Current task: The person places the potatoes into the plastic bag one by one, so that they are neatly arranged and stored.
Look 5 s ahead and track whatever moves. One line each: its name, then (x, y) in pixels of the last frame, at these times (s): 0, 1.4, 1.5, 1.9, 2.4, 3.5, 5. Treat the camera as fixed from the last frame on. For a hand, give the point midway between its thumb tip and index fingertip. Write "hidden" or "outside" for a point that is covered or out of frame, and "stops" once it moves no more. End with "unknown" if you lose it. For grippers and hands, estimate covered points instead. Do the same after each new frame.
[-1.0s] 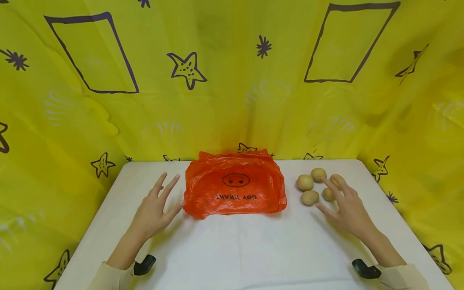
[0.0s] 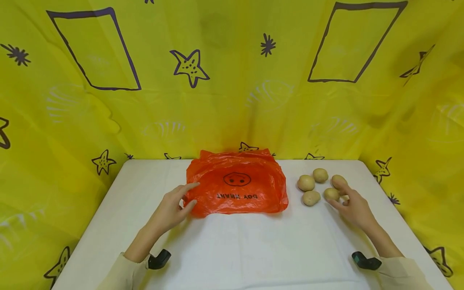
small yellow potato: (331, 195) (333, 195) (333, 195) (332, 193) (318, 188) (266, 192) (213, 184)
right hand: (335, 193) (337, 195) (337, 195) (337, 193) (323, 188) (270, 195) (216, 183)

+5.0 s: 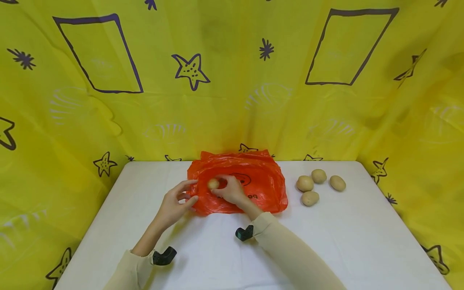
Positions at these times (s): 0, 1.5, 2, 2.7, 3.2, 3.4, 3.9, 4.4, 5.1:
right hand: (216, 184) (214, 186) (217, 189) (231, 195) (252, 187) (263, 179) (287, 171) (304, 174) (311, 180)

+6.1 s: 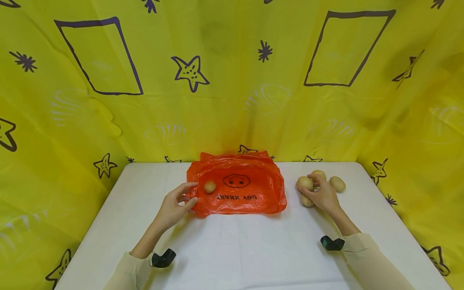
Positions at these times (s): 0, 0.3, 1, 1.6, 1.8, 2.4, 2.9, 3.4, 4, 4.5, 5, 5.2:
yellow potato: (304, 184) (305, 185) (305, 184) (305, 183) (306, 183) (301, 182) (289, 185) (268, 192) (240, 194) (228, 190) (224, 187) (223, 187)
right hand: (308, 182) (308, 182) (307, 182) (309, 181) (310, 181) (305, 183) (293, 186) (271, 193) (242, 195) (229, 190) (226, 185) (225, 185)

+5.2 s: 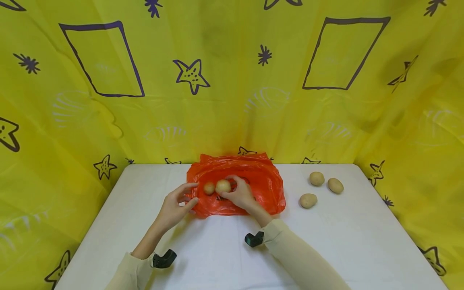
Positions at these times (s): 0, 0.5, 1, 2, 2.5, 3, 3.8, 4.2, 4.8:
right hand: (225, 186) (224, 185) (224, 186) (226, 187) (229, 192) (232, 194) (247, 194) (265, 190) (298, 187)

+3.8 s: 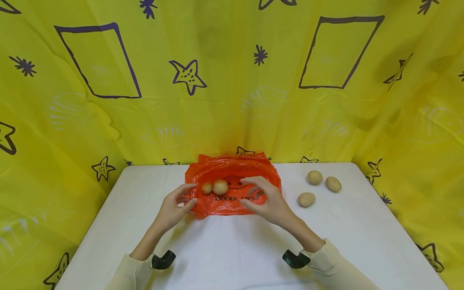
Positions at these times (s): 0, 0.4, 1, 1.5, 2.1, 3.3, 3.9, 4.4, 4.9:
right hand: (244, 193) (263, 190) (295, 186) (312, 180) (321, 173) (319, 176) stops

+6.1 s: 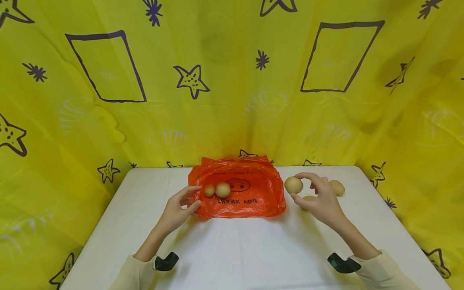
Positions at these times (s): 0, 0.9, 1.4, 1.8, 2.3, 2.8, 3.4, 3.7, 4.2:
yellow potato: (294, 185) (260, 190) (241, 191) (238, 190) stops
right hand: (298, 187) (263, 192) (244, 193) (241, 190) stops

